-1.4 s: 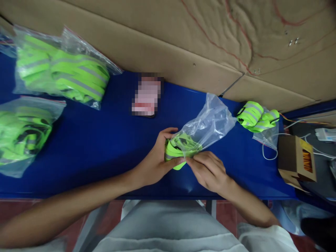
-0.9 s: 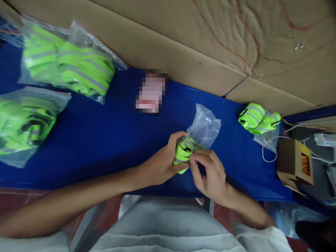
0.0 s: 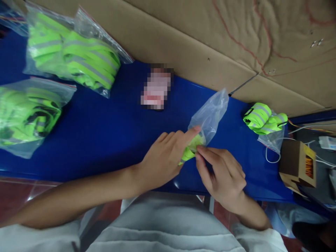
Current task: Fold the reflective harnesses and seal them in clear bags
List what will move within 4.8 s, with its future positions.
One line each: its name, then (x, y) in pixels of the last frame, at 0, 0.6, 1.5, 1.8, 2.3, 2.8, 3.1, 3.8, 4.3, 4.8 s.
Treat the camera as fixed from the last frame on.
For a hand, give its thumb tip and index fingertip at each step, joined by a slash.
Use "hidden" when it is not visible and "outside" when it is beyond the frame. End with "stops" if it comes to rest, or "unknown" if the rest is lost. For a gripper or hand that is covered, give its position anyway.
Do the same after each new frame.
rolled neon reflective harness: (191, 148) (182, 134) (194, 125) (198, 126) (183, 147) (184, 159) (182, 157) (184, 160) (187, 165) (187, 170)
clear zip bag: (207, 122) (195, 112) (195, 122) (197, 124) (191, 152) (187, 154) (186, 151) (184, 155) (186, 161) (186, 165)
left hand: (185, 152)/(198, 130) (190, 145)/(178, 117) (190, 141)/(187, 134) (183, 141)/(186, 138) (186, 172)/(196, 124) (190, 143)/(186, 150) (192, 148)/(190, 139) (187, 132)/(191, 135) (188, 138)/(193, 141) (189, 143)/(193, 145)
right hand: (197, 157)/(197, 150) (187, 158)/(187, 150) (197, 141)/(199, 143) (193, 140)/(199, 138) (203, 141)/(204, 141) (209, 139)/(201, 135) (216, 148)/(198, 136) (208, 139)/(207, 145) (206, 143)/(208, 145) (203, 147)/(205, 148)

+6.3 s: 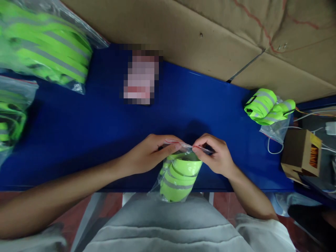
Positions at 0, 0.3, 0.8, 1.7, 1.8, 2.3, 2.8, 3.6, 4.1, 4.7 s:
rolled neon reflective harness: (180, 178) (179, 179) (178, 179) (179, 177) (179, 176) (182, 170) (179, 176) (177, 182) stops
clear zip bag: (178, 172) (178, 173) (177, 174) (176, 174) (176, 172) (180, 166) (177, 171) (176, 176) stops
left hand: (181, 146)/(187, 148) (182, 146)/(188, 148) (182, 147)/(188, 150) (181, 144)/(180, 147) (181, 143)/(181, 143) (176, 135)/(175, 136) (179, 142)/(177, 144) (181, 152)/(179, 152) (182, 153)/(180, 153) (180, 151)/(179, 154)
right hand: (193, 148)/(193, 150) (193, 149)/(193, 150) (193, 151)/(194, 152) (189, 151)/(190, 151) (190, 149)/(191, 149) (193, 144)/(194, 145) (191, 149)/(191, 148) (188, 154)/(187, 152) (188, 155)/(188, 155) (192, 153)/(192, 153)

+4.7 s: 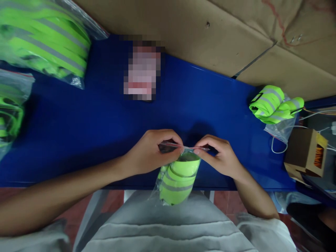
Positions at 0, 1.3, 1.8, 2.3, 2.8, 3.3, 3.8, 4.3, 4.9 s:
rolled neon reflective harness: (178, 179) (187, 149) (129, 138) (29, 118) stops
clear zip bag: (177, 174) (187, 145) (129, 132) (28, 109) stops
neon reflective harness with black buckles: (275, 105) (275, 105) (275, 105) (270, 106) (206, 124) (190, 127) (189, 134) (197, 124) (197, 123)
left hand: (183, 150)/(182, 152) (173, 127)/(182, 124) unknown
right hand: (195, 151)/(195, 151) (222, 125)/(215, 126) (232, 122)/(227, 119) (255, 111)/(272, 98) (202, 161)/(197, 139) (207, 136)/(206, 121) (196, 149)/(190, 138) (222, 130)/(220, 120) (193, 143)/(186, 127)

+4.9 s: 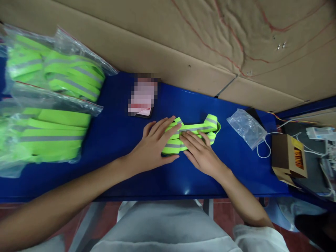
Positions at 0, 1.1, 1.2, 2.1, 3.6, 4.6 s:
neon reflective harness with black buckles: (188, 134) (191, 132) (191, 131) (198, 128) (196, 128) (193, 123)
left hand: (177, 153)/(180, 126) (177, 158)/(181, 134) (175, 156)/(181, 134) (176, 158)/(174, 157) (166, 158)/(176, 152) (165, 148)/(171, 142)
right hand: (186, 151)/(179, 138) (186, 152)/(179, 138) (186, 151)/(179, 136) (200, 137)/(198, 126) (183, 176)/(175, 171) (188, 171)/(191, 172)

